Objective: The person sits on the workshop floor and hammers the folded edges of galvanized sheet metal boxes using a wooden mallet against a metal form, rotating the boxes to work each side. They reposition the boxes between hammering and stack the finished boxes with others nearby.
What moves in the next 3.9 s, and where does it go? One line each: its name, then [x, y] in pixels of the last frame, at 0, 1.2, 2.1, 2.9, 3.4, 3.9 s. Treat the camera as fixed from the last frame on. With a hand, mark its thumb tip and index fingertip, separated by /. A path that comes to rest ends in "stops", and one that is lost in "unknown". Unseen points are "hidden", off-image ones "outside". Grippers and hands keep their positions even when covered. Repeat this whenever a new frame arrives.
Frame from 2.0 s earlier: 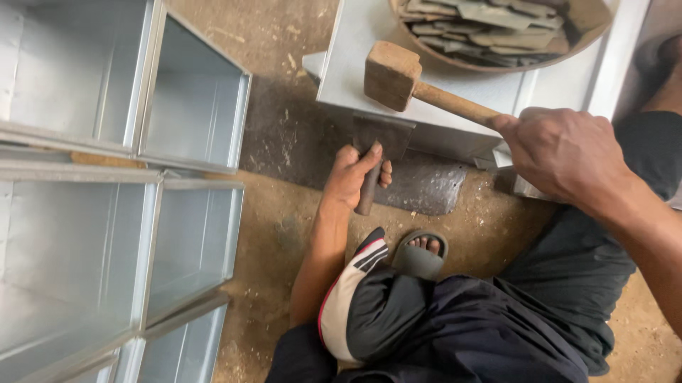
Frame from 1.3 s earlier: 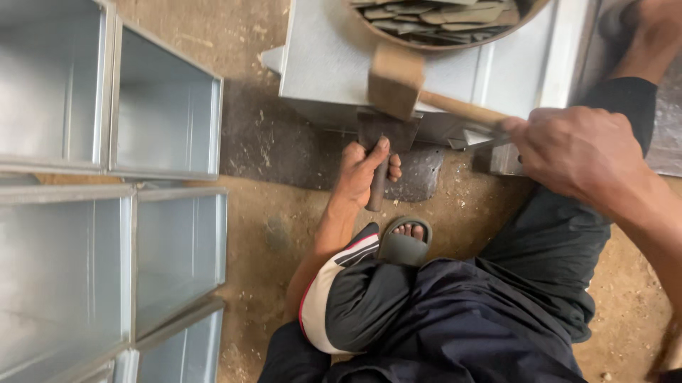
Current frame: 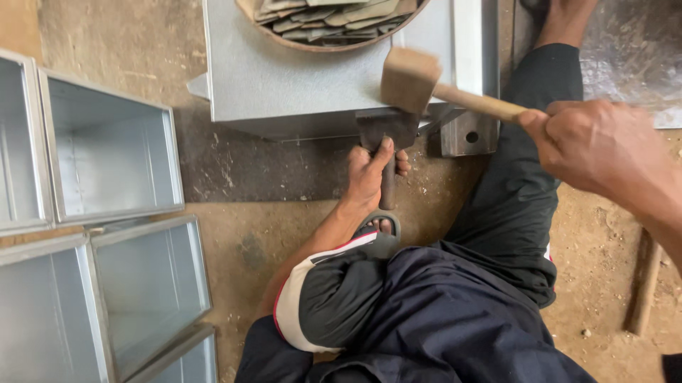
wooden mallet: [453, 96] [592, 54] hidden [606, 206] stops
flat steel dolly with handle: [387, 144] [417, 163] [305, 248] [310, 263] [314, 273] [314, 273]
oval bowl of metal pieces: [332, 13] [332, 13] [332, 13] outside [219, 161] [256, 260]
galvanized sheet metal box: [346, 59] [346, 59] [346, 59] [346, 59] [346, 59] [350, 30]
left hand: [390, 140]/[400, 147] [421, 164]/[419, 172] [316, 242]/[306, 240] [321, 20]/[303, 7] [218, 207]/[182, 189] [274, 270]/[276, 261]
right hand: [537, 111]/[575, 144] [623, 118]/[585, 147] outside [532, 176]/[551, 155] [565, 170]/[564, 168] [473, 79]/[463, 97]

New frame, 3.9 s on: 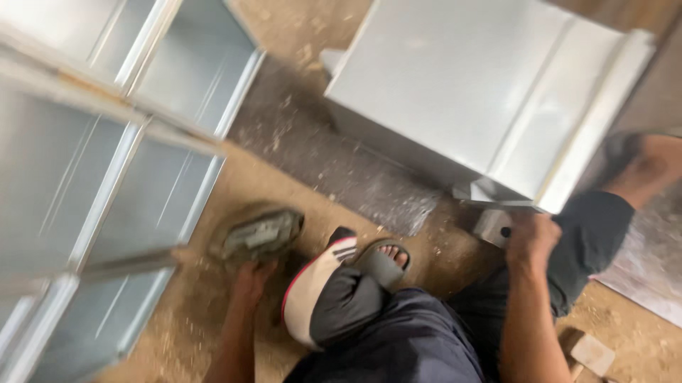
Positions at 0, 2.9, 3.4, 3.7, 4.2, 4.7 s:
flat steel dolly with handle: [300, 274] [300, 274] [305, 269] [244, 214] [452, 36] [463, 145]
galvanized sheet metal box: [485, 106] [440, 53] stops
steel hammer with wooden handle: hidden hidden hidden hidden [604, 242] [564, 214]
left hand: [269, 252]/[274, 245] [295, 309]/[283, 288] [313, 268]/[298, 266] [260, 241]/[257, 231] [460, 95]/[455, 60] [472, 188]/[453, 160]

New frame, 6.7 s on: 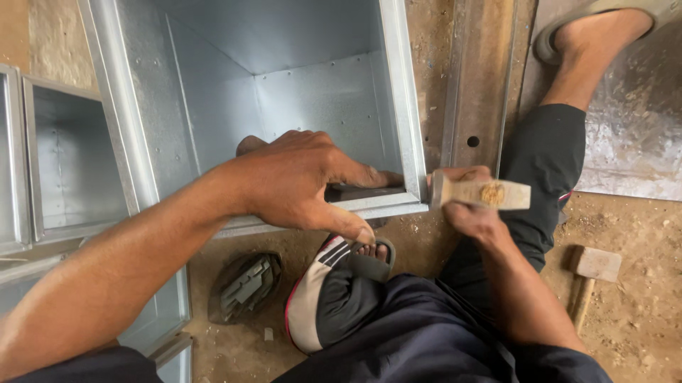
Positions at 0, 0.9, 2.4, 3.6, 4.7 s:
flat steel dolly with handle: [357, 189] [357, 190] [359, 178] hidden [358, 135]
galvanized sheet metal box: [261, 101] [261, 101] [261, 101] [326, 106] [240, 141]
steel hammer with wooden handle: [474, 194] [469, 203] [517, 201] [366, 200] [494, 129]
left hand: [365, 245]/[381, 197] [367, 244]/[383, 201] [366, 235]/[392, 179] [328, 93]/[311, 61] [389, 171]/[379, 106]
right hand: [441, 186]/[442, 197] [432, 171]/[426, 184] [549, 240]/[551, 249] [366, 230]/[362, 201] [453, 143]/[459, 175]

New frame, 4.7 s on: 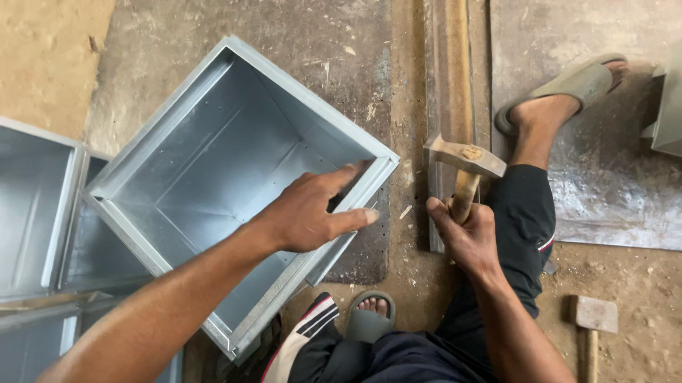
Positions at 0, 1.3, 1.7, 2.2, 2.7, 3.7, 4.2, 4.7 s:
flat steel dolly with handle: [343, 191] [344, 202] [343, 199] [342, 195] [273, 228] [312, 218] [337, 217] [335, 229]
galvanized sheet metal box: [240, 191] [240, 185] [240, 177] [233, 189] [269, 203] [249, 174] [260, 174] [246, 168]
steel hammer with wooden handle: [465, 186] [471, 223] [470, 214] [481, 191] [441, 160] [453, 237] [470, 213] [481, 207]
left hand: [371, 221]/[362, 168] [366, 222]/[369, 165] [368, 217]/[368, 162] [368, 215]/[362, 158] [316, 168]/[319, 183] [336, 249]/[353, 201] [355, 254]/[375, 206] [344, 261]/[368, 213]
right hand: [431, 200]/[441, 229] [411, 184]/[407, 194] [406, 179]/[399, 192] [463, 210]/[459, 228] [412, 180]/[409, 174] [425, 253]/[421, 247] [442, 233]/[455, 252] [431, 201]/[431, 214]

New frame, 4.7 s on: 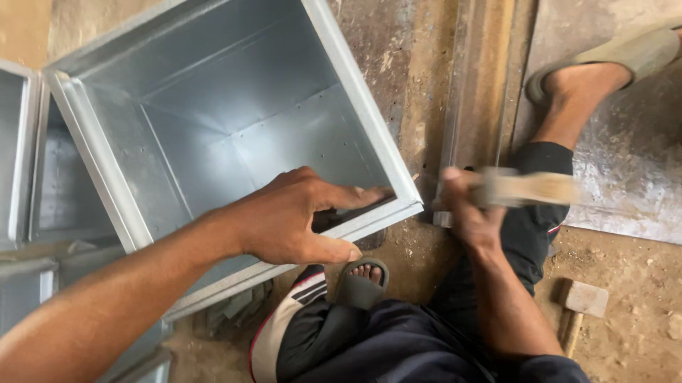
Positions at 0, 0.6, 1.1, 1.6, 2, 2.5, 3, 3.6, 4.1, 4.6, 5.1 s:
flat steel dolly with handle: [339, 215] [334, 225] [330, 225] [331, 222] [336, 212] [343, 196] [271, 116] [339, 175] [351, 196] [334, 205] [334, 210]
galvanized sheet metal box: [232, 138] [227, 144] [226, 138] [223, 139] [222, 147] [221, 141] [191, 173] [218, 176] [223, 183] [217, 179] [219, 169]
steel hammer with wooden handle: [501, 191] [468, 207] [447, 195] [452, 192] [559, 185] [494, 164] [376, 237] [443, 217] [456, 211] [469, 180] [435, 172]
left hand: [348, 256]/[378, 197] [338, 263]/[367, 210] [339, 263]/[370, 211] [341, 261]/[375, 203] [347, 258]/[381, 195] [355, 234]/[372, 181] [318, 76]/[303, 102] [359, 228]/[341, 184] [371, 251]/[363, 186] [362, 243]/[368, 179] [362, 245]/[373, 176]
right hand: [445, 179]/[443, 193] [438, 176]/[426, 196] [418, 175]/[423, 197] [433, 179]/[428, 192] [485, 183]/[481, 185] [457, 175]/[453, 197] [343, 249]/[332, 224] [426, 236]/[436, 257] [440, 234]/[448, 253] [429, 185]/[435, 212] [399, 173]/[401, 171]

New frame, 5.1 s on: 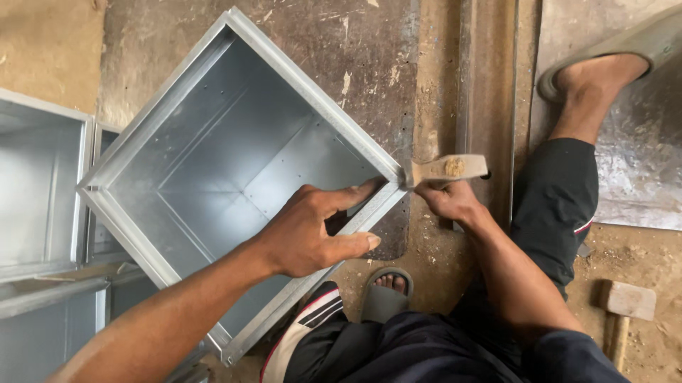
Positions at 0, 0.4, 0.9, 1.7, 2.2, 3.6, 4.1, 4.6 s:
flat steel dolly with handle: [345, 215] [346, 218] [344, 218] [344, 213] [345, 209] [340, 196] [120, 232] [301, 363]
galvanized sheet metal box: [241, 183] [246, 184] [247, 184] [247, 188] [250, 186] [245, 195] [259, 204] [259, 204]
steel hammer with wooden handle: [448, 176] [448, 205] [470, 208] [429, 203] [460, 211] [657, 277] hidden hidden
left hand: [372, 246]/[380, 181] [370, 246]/[380, 182] [370, 248]/[381, 186] [373, 242]/[381, 179] [374, 241]/[383, 179] [370, 222]/[366, 183] [142, 294]/[107, 208] [313, 373]/[299, 350]
right hand: [412, 179]/[414, 177] [422, 184]/[429, 197] [428, 189]/[420, 213] [422, 186]/[415, 202] [426, 189]/[419, 200] [646, 165]/[594, 189] [595, 31]/[565, 59] unknown

